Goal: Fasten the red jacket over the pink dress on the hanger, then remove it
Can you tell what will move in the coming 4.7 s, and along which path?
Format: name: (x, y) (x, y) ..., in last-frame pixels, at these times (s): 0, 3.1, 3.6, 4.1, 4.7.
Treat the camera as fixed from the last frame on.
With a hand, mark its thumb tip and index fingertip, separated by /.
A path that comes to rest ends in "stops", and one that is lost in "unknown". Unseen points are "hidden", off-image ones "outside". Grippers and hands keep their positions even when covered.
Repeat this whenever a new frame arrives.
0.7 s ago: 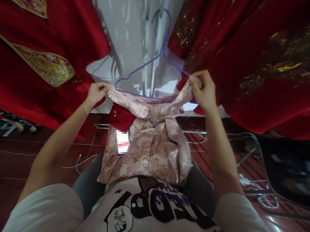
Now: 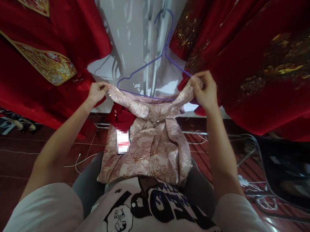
pink brocade dress: (152, 139) (149, 149) stops
red jacket: (121, 117) (149, 85) (156, 87) (161, 89) (154, 85)
left hand: (109, 85)/(111, 86) (137, 63)/(134, 72) (139, 65)/(136, 74) (135, 86)/(131, 81) (135, 84)/(131, 81)
right hand: (192, 79)/(190, 78) (174, 71)/(171, 63) (217, 73)/(215, 66) (202, 91)/(198, 89) (166, 92)/(171, 92)

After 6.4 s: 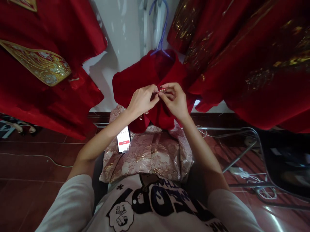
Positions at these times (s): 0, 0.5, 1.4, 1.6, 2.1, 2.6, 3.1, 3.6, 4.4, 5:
left hand: (156, 95)/(158, 94) (156, 95)/(158, 97) (158, 95)/(160, 95) (158, 95)/(158, 97) (157, 93)/(163, 93) (138, 105)/(142, 102) (143, 108)/(145, 104) (142, 108)/(144, 103) (143, 105)/(144, 102) (143, 114)/(141, 111)
right hand: (159, 94)/(162, 88) (161, 96)/(163, 88) (160, 95)/(163, 86) (160, 96)/(162, 87) (160, 106)/(163, 86) (196, 93)/(198, 85) (156, 112)/(152, 103) (146, 106)/(148, 91) (147, 104)/(146, 95) (153, 107)/(151, 106)

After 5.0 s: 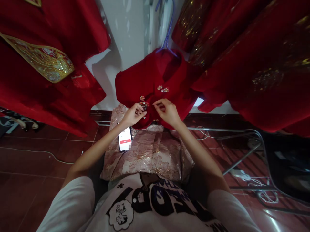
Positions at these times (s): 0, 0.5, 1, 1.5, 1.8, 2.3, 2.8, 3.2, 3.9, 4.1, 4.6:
left hand: (145, 113)/(143, 110) (144, 124)/(146, 119) (145, 121)/(144, 120) (145, 119)/(144, 118) (146, 120)/(145, 118) (147, 121)/(145, 119) (146, 121)/(145, 120) (144, 122)/(146, 122) (145, 121)/(146, 122) (142, 122)/(145, 119) (145, 123)/(147, 121)
right hand: (155, 106)/(153, 105) (156, 121)/(158, 119) (147, 121)/(153, 118) (147, 119)/(152, 118) (148, 120)/(151, 118) (147, 119)/(151, 118) (148, 121)/(151, 120) (148, 121)/(150, 121) (148, 121)/(149, 121) (150, 117)/(150, 118) (151, 124)/(152, 120)

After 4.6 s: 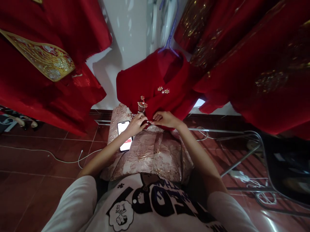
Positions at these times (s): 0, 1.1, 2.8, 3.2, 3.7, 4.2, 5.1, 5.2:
pink brocade dress: (150, 147) (150, 147) (150, 147) (150, 147) (150, 147) (155, 138) stops
red jacket: (155, 88) (158, 88) (164, 90) (160, 74) (165, 74) (130, 106) (128, 111) (128, 111)
left hand: (146, 123)/(148, 122) (147, 103)/(144, 104) (161, 87)/(155, 88) unknown
right hand: (152, 124)/(153, 121) (159, 125)/(160, 123) (167, 87)/(166, 70) (168, 80)/(184, 75) (184, 79)/(193, 78) (198, 82)/(197, 82) unknown

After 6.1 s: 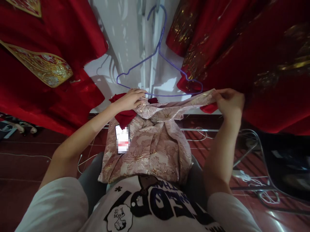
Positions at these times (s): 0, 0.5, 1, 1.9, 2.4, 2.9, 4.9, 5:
red jacket: (124, 115) (124, 115) (124, 115) (124, 115) (124, 115) (124, 115) (151, 82) (154, 81)
left hand: (143, 102)/(145, 101) (145, 104)/(147, 103) (121, 85)/(119, 83) (109, 88)/(110, 88) (116, 76)/(113, 78) (121, 86)/(119, 84) (144, 78)/(139, 75) (144, 77)/(141, 77)

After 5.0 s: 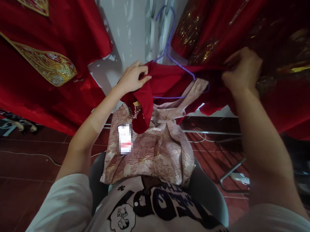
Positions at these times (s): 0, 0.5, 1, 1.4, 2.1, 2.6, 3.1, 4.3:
red jacket: (162, 82) (162, 86) (159, 87) (156, 92) stops
left hand: (149, 78)/(146, 77) (148, 79)/(147, 79) (154, 84)/(149, 82) (156, 80)/(156, 89) (154, 100)/(156, 100) (159, 101)/(159, 101) (159, 102)/(160, 102) (155, 109)/(154, 112)
right hand: (227, 75)/(222, 64) (193, 94)/(190, 93) (172, 95)/(177, 90) (157, 95)/(161, 89) (160, 97)/(162, 93) (161, 98)/(164, 92) (159, 104)/(163, 89) (182, 96)/(184, 97)

